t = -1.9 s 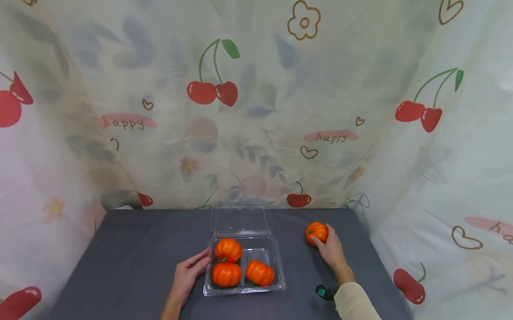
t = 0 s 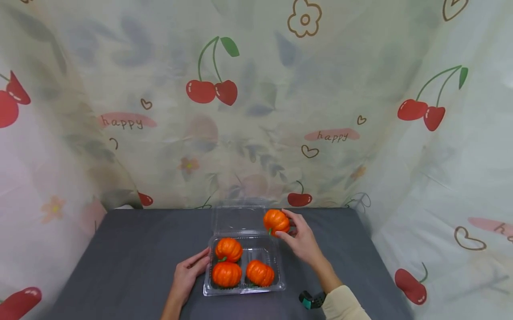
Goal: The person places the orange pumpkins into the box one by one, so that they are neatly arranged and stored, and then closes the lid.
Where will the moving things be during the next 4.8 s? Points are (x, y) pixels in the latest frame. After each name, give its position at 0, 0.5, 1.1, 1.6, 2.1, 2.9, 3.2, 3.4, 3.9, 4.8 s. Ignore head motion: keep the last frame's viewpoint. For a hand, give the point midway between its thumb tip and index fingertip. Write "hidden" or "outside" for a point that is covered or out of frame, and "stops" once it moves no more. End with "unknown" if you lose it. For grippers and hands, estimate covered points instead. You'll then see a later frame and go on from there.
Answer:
small orange pumpkin: (277, 222) (268, 230) (262, 242) (262, 244) (261, 246) (260, 250) stops
right hand: (278, 219) (270, 227) (265, 240) (266, 242) (265, 244) (263, 244) (262, 242) (262, 242) (269, 231) (272, 229)

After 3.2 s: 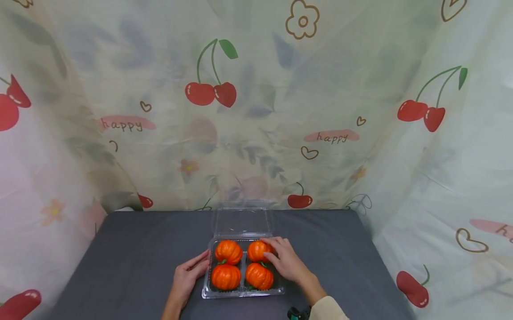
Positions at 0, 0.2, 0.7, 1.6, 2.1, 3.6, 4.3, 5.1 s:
right hand: (261, 244) (261, 244) (269, 233) stops

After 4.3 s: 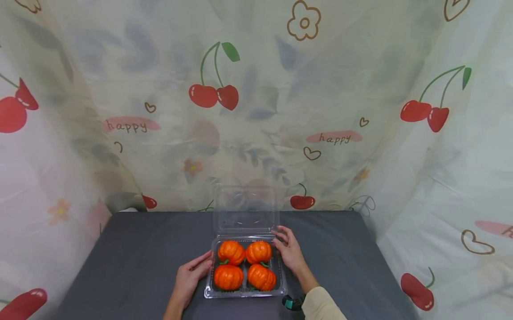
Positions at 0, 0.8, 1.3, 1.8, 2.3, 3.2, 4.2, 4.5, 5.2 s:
right hand: (275, 231) (275, 231) (275, 232) (275, 232) (277, 233) (279, 237) (278, 238) (278, 241) (280, 249)

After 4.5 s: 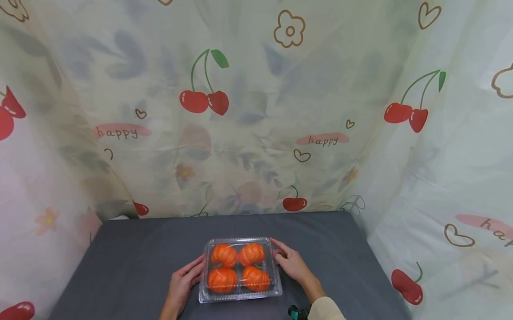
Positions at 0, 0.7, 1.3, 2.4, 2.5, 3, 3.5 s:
clear plastic box with hinged lid: (240, 269) (240, 261) (240, 252) (239, 246) stops
left hand: (205, 256) (208, 252) (209, 255) (210, 266) stops
right hand: (272, 243) (273, 250) (273, 244) (269, 263) stops

